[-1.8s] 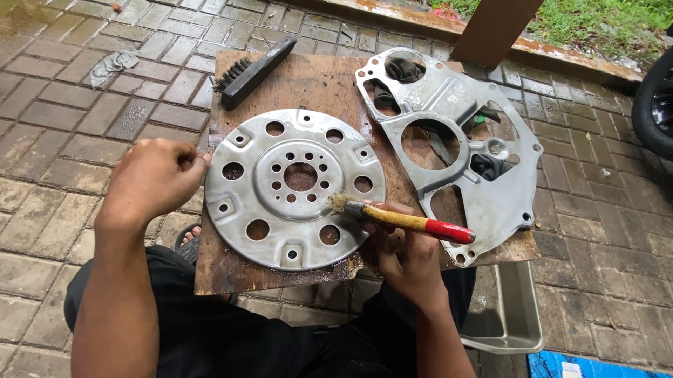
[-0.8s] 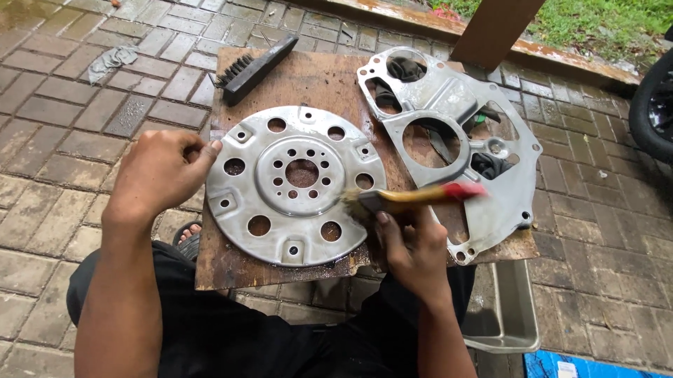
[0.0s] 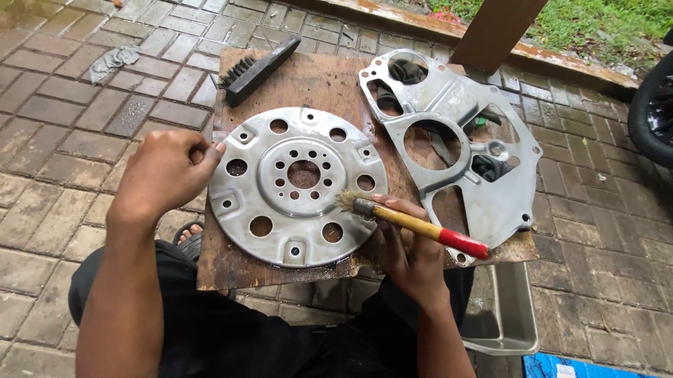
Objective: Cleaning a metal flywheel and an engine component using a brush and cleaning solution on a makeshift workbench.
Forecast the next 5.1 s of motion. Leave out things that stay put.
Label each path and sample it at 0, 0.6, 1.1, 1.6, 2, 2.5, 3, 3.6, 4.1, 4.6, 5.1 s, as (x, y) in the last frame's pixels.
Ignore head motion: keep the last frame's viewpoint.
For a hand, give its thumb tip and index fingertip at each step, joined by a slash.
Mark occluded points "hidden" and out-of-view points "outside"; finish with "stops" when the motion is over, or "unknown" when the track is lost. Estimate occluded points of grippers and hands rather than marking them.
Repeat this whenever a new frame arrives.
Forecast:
paintbrush with red-tipped yellow handle: (408, 222) (403, 212) (399, 210) (396, 211) (397, 209) (398, 209) (416, 205) (377, 204) (378, 217) (372, 225) (346, 223)
left hand: (227, 150)/(215, 163) (225, 151)/(214, 166) (222, 154)/(208, 173) (223, 155)/(211, 172) (225, 156)/(214, 167) (222, 156)/(213, 166) (224, 159)/(212, 171) (217, 158)/(212, 162) (225, 160)/(212, 173) stops
right hand: (384, 223)/(388, 203) (384, 222)/(387, 201) (380, 224)/(387, 200) (378, 225)/(384, 204) (378, 224)/(387, 202) (379, 224)/(386, 201) (389, 228)/(393, 220) (377, 224)/(379, 212) (371, 236)/(375, 220) (359, 247)/(360, 235) (337, 243)/(338, 227)

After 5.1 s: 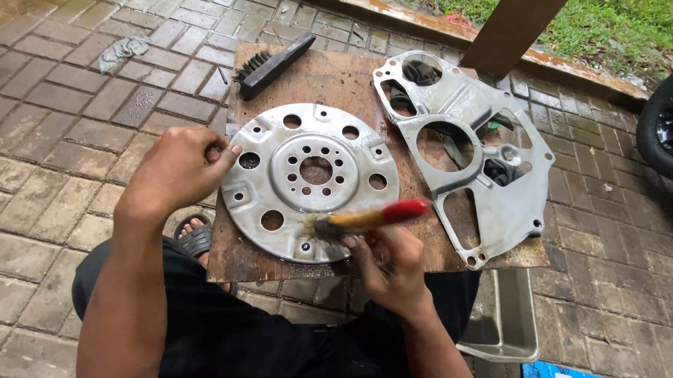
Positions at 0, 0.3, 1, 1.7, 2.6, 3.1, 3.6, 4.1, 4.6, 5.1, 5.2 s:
paintbrush with red-tipped yellow handle: (361, 220) (342, 207) (380, 187) (363, 176) (420, 203) (381, 225) (332, 218) (328, 224) (333, 232) (303, 190) (303, 182)
left hand: (240, 153)/(225, 170) (233, 157)/(223, 161) (239, 155)/(225, 172) (237, 155)/(230, 162) (236, 155)/(229, 156) (235, 155)/(227, 152) (232, 156)/(228, 160) (232, 158)/(224, 165) (231, 158)/(221, 178) (226, 172)/(221, 171) (226, 172)/(224, 172)
right hand: (351, 241)/(352, 225) (343, 223)/(347, 218) (376, 206)/(380, 196) (355, 200)/(361, 182) (398, 224)/(407, 208) (365, 247)/(369, 236) (330, 241)/(333, 232) (326, 246)/(327, 240) (338, 253)/(344, 245) (315, 212)/(312, 195) (314, 206)/(310, 186)

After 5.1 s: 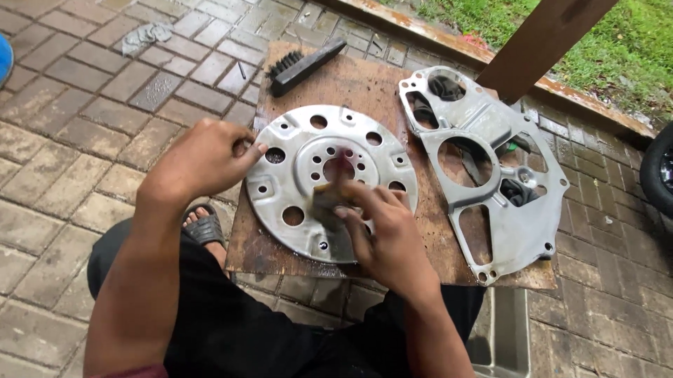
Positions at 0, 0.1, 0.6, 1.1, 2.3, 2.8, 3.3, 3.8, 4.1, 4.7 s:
paintbrush with red-tipped yellow handle: (333, 189) (334, 180) (379, 170) (387, 151) (418, 127) (410, 109) (399, 85) (359, 77) (356, 71) (349, 54)
right hand: (342, 211)/(341, 194) (343, 205)/(341, 185) (374, 195)/(375, 178) (384, 180)/(390, 169) (404, 161)/(415, 153) (404, 145)/(414, 135) (393, 117)/(400, 111) (363, 111)/(367, 104) (358, 105)/(359, 98) (341, 86)/(342, 75)

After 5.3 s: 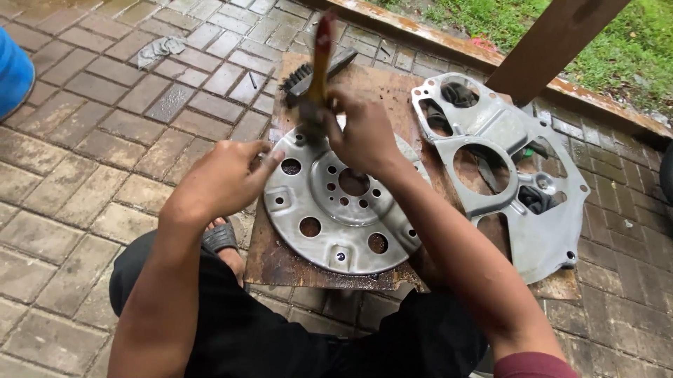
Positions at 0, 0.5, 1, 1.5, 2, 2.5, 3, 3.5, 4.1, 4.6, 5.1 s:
paintbrush with red-tipped yellow handle: (318, 84) (312, 89) (291, 112) (301, 119) (292, 118) (318, 138) (318, 161) (315, 175) (335, 197) (346, 189) (371, 200)
left hand: (278, 156)/(271, 158) (159, 79)/(237, 114) (253, 127)/(256, 110) (276, 163)/(277, 141) (290, 165)/(281, 147) (301, 182)/(302, 161) (297, 200)/(306, 179) (307, 212)/(317, 186) (308, 226)/(317, 203) (332, 214)/(339, 192) (354, 226)/(368, 205)
right hand: (323, 112)/(323, 100) (315, 123)/(310, 113) (295, 157)/(291, 143) (376, 91)/(316, 123) (431, 106)/(369, 117) (470, 230)/(446, 194) (463, 225)/(444, 195) stops

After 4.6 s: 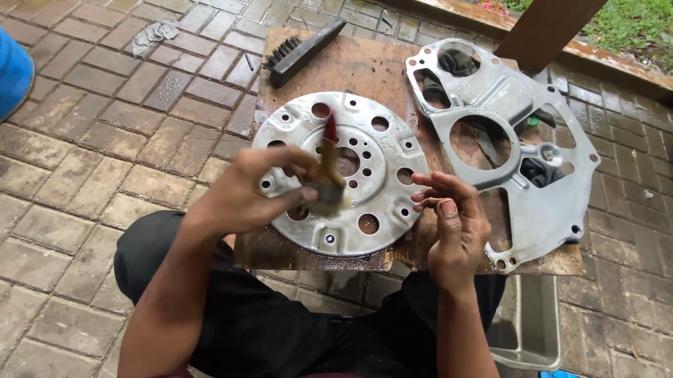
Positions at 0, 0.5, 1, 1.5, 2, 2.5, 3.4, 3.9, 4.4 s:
paintbrush with red-tipped yellow handle: (328, 168) (354, 179) (326, 141) (353, 150) (404, 127) (387, 104) (329, 87) (345, 111) (361, 131)
left hand: (314, 195)/(320, 171) (338, 206)/(350, 184) (325, 174)/(331, 150) (343, 178)/(358, 155) (367, 157)/(384, 139) (357, 135)/(366, 119) (317, 131)/(323, 105) (330, 153)/(342, 126) (337, 163)/(353, 138)

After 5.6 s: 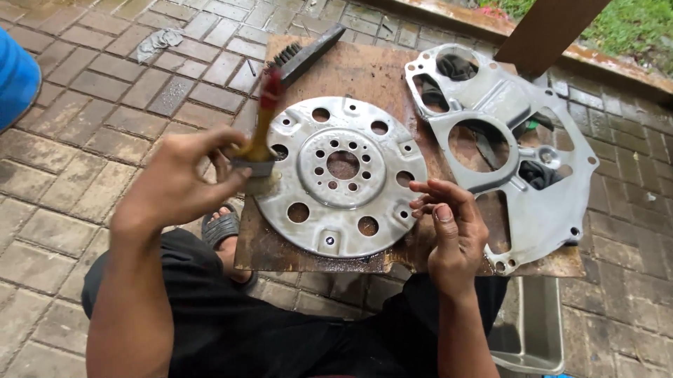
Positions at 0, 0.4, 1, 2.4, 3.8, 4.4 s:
paintbrush with red-tipped yellow handle: (262, 133) (270, 117) (332, 149) (374, 209) (432, 188) (426, 179)
left hand: (246, 181)/(253, 154) (256, 162)/(257, 134) (304, 188)/(324, 166) (346, 220)/(363, 211) (395, 202)/(431, 177) (389, 198)/(420, 178)
right hand: (440, 208)/(430, 185) (442, 207)/(432, 184) (444, 204)/(430, 183) (443, 205)/(428, 182) (463, 201)/(454, 188) (470, 202)/(460, 188)

